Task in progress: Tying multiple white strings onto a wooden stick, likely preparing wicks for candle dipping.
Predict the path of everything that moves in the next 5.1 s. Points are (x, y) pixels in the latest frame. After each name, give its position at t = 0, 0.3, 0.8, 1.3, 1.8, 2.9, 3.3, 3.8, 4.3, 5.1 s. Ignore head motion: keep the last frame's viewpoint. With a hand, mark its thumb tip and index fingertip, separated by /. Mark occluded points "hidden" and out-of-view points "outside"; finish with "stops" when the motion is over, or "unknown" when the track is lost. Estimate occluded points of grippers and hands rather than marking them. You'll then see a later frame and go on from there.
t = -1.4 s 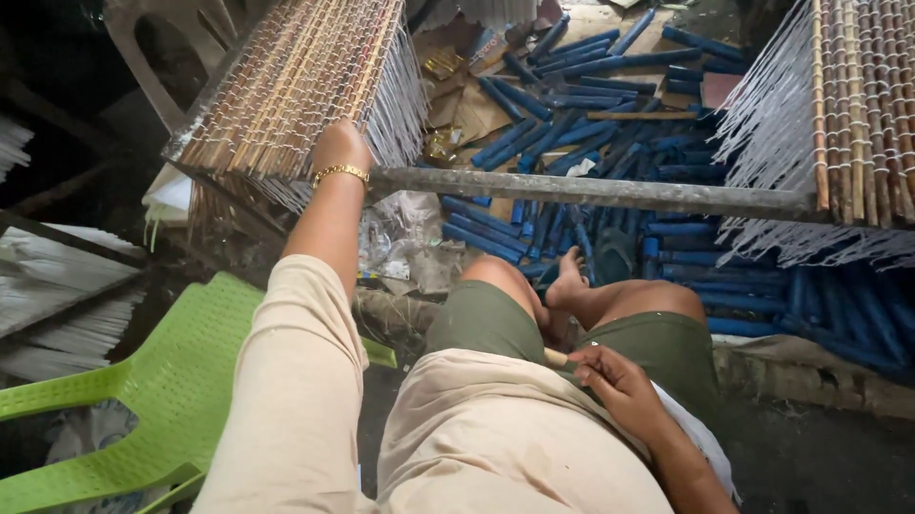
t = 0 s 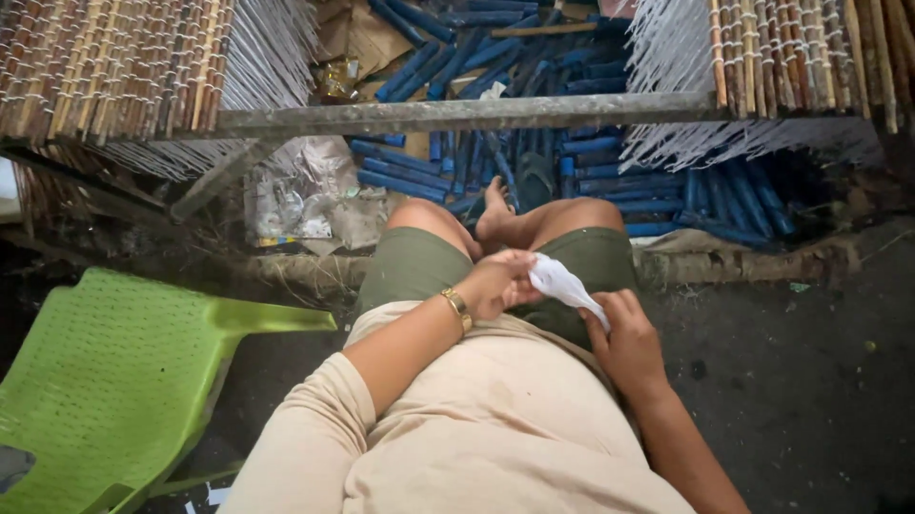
bundle of white strings: (563, 286) (555, 290) (526, 212) (482, 236) (456, 233) (500, 241) (507, 240) (521, 250) (517, 265) (535, 224)
long brown wooden stick: hidden hidden hidden hidden (901, 10) (661, 383) (671, 391) (675, 371) (708, 322) (540, 124)
left hand: (538, 256)/(538, 257) (540, 261)/(532, 256) (498, 203)/(504, 187) (469, 222)/(465, 216) (464, 201)/(467, 191) (499, 228)/(520, 195) (507, 230)/(522, 198) (531, 256)/(524, 210) (520, 246)/(514, 222) (447, 230)/(459, 223)
right hand: (581, 314)/(589, 302) (568, 321)/(577, 301) (852, 107)/(876, 89) (891, 78)/outside outside (537, 263)/(558, 277) (543, 266)/(563, 280) (551, 273)/(590, 278) (588, 276)/(591, 263) (720, 245)/(707, 227)

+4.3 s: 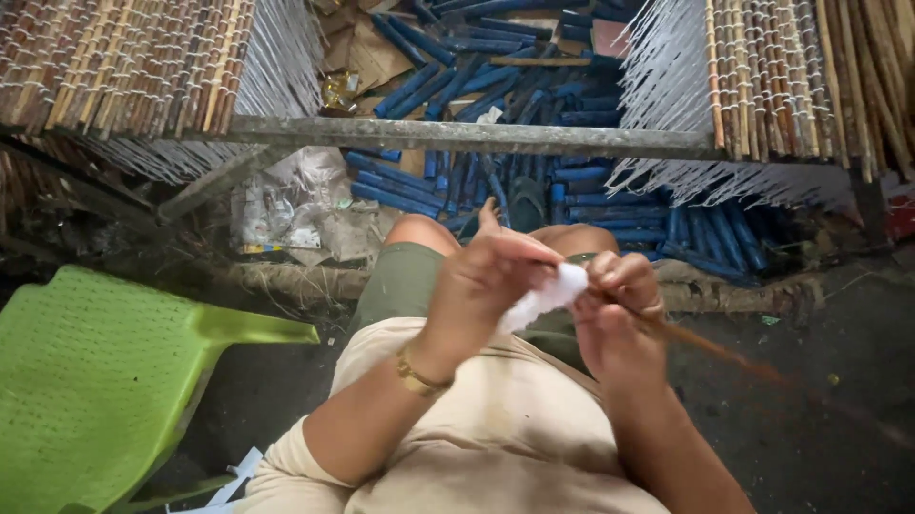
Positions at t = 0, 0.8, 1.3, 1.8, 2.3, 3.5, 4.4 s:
bundle of white strings: (550, 293) (567, 252) (530, 254) (491, 285) (516, 285) (529, 299) (526, 293)
long brown wooden stick: (729, 357) (560, 156) (532, 249) (462, 289) (509, 242) (466, 236) (462, 230)
left hand: (549, 273)/(546, 250) (480, 254)/(488, 247) (536, 257)/(560, 233) (518, 286)/(531, 304) (408, 228)/(441, 204) (478, 261)/(494, 272) (499, 269)/(518, 270)
right hand: (612, 307)/(611, 293) (730, 282)/(719, 265) (602, 326)/(606, 308) (558, 306)/(583, 255) (606, 300)/(605, 261) (547, 274)/(574, 283) (550, 265)/(566, 277)

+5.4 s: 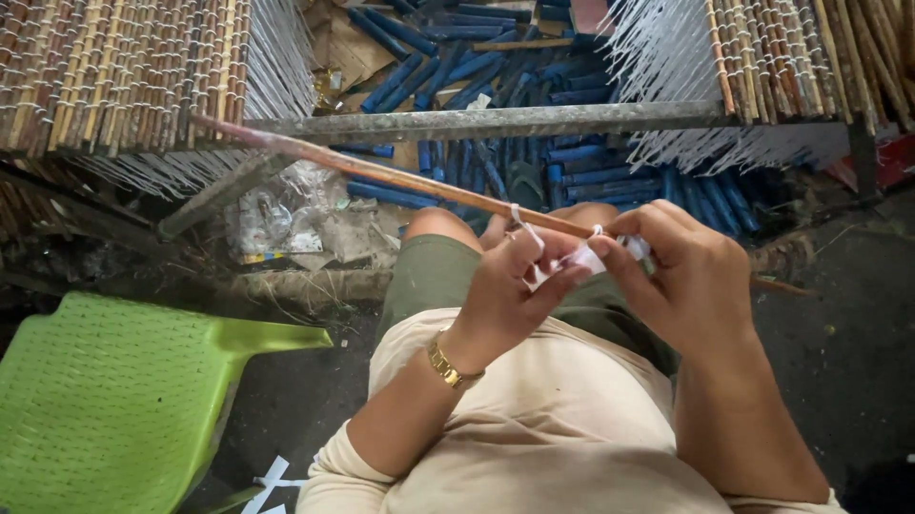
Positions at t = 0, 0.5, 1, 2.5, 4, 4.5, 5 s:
bundle of white strings: (593, 257) (589, 257) (567, 271) (561, 260) hidden (672, 248) (592, 254)
long brown wooden stick: (500, 207) (515, 194) (519, 204) (468, 185) hidden (585, 136) (456, 172)
left hand: (576, 267)/(569, 256) (553, 251)/(551, 239) (518, 229)/(526, 236) (485, 208)/(505, 232) (501, 177)/(487, 125) (456, 159)/(450, 105) (543, 210)/(564, 192)
right hand: (602, 240)/(615, 246) (611, 233)/(626, 240) (601, 232)/(624, 242) (598, 233)/(569, 198) unknown

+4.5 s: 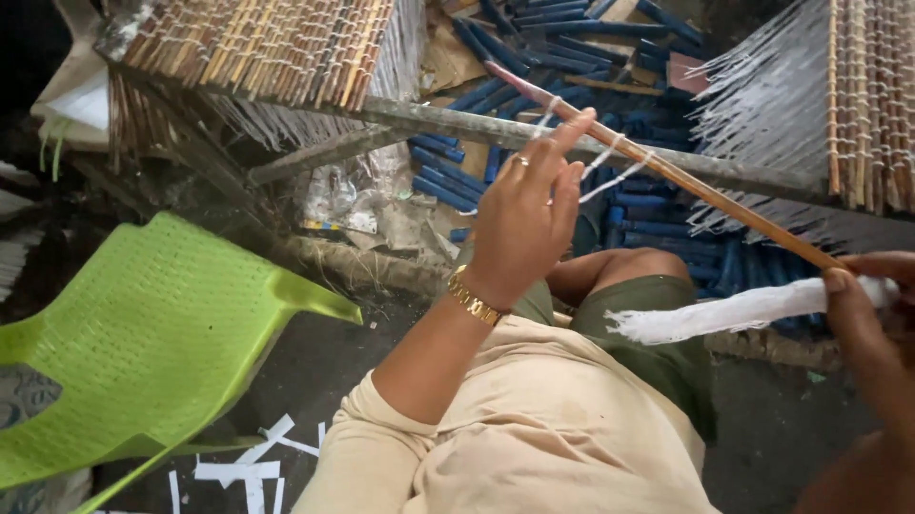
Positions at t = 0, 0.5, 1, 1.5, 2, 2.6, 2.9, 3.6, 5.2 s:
bundle of white strings: (751, 308) (680, 290) (682, 298) (697, 300) (690, 306) (674, 308) (700, 300) (676, 300) (756, 286)
long brown wooden stick: (686, 181) (565, 184) (544, 169) (514, 156) (517, 153) (508, 162) (511, 158) (520, 154) (660, 136)
left hand: (576, 170)/(588, 119) (645, 237)/(665, 225) (673, 276)/(669, 277) (689, 294)/(686, 285) (680, 282)/(682, 271) (653, 267)/(654, 251) (669, 280)/(676, 287) (609, 233)/(626, 249) (533, 132)/(546, 74)
right hand: (830, 270)/(842, 262) (740, 284)/(730, 273) (753, 285)/(734, 285) (742, 276)/(729, 288) (726, 280)/(734, 296) (721, 283)/(728, 296) (727, 278)/(734, 296) (748, 289)/(724, 251) (865, 247)/(870, 238)

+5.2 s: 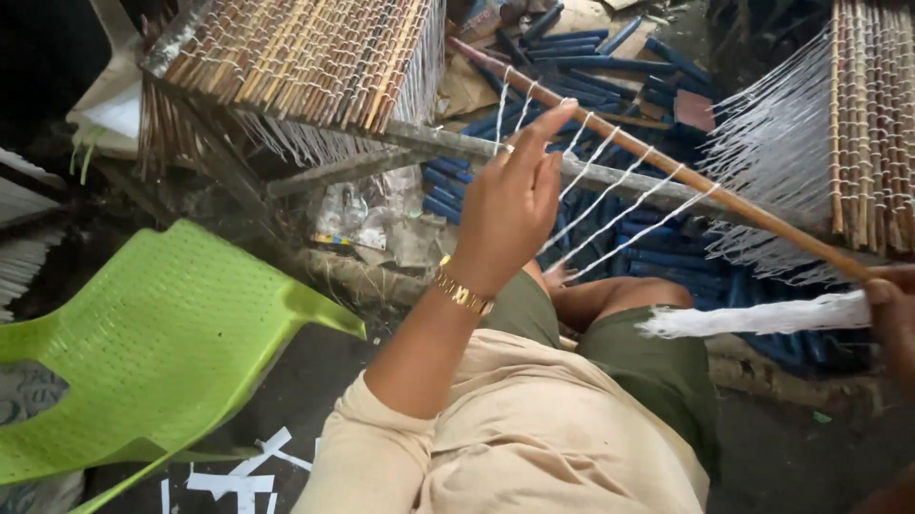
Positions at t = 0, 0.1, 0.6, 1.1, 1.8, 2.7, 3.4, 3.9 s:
bundle of white strings: (765, 317) (755, 322) (718, 324) (710, 324) (687, 332) (750, 323) (707, 319) (705, 331)
long brown wooden stick: (672, 167) (668, 169) (549, 179) (504, 167) (502, 158) (508, 154) (512, 147) (503, 141)
left hand: (554, 159)/(570, 107) (560, 151)/(574, 103) (703, 287)/(723, 294) (705, 294)/(730, 294) (631, 250)/(637, 267) (720, 322)/(739, 315) (666, 281)/(663, 258) (676, 279)/(681, 284)
right hand: (873, 283)/(877, 275) (865, 284)/(863, 279) (770, 315)/(765, 301) (771, 311)/(758, 310) (750, 306)/(763, 326) (729, 306)/(754, 321) (757, 305)/(755, 320) (763, 310)/(766, 317)

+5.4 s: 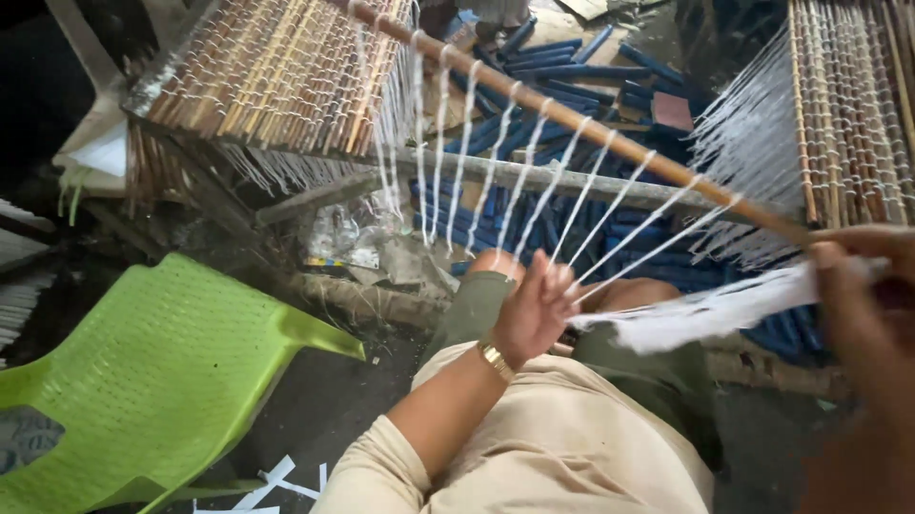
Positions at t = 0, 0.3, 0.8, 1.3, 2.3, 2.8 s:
bundle of white strings: (722, 310) (738, 292) (686, 297) (681, 319) (674, 315) (683, 324)
long brown wooden stick: (579, 124) (597, 106) (496, 142) (475, 154) (476, 149) (499, 135)
left hand: (539, 254)/(545, 291) (560, 272)/(550, 296) (626, 223)/(679, 226) (645, 278)/(645, 286) (646, 266)/(654, 274) (662, 291)/(682, 282)
right hand: (823, 245)/(819, 240) (825, 227)/(821, 218) (766, 279)/(734, 261) (745, 292)/(734, 305) (742, 293)/(725, 301) (719, 288)/(734, 297)

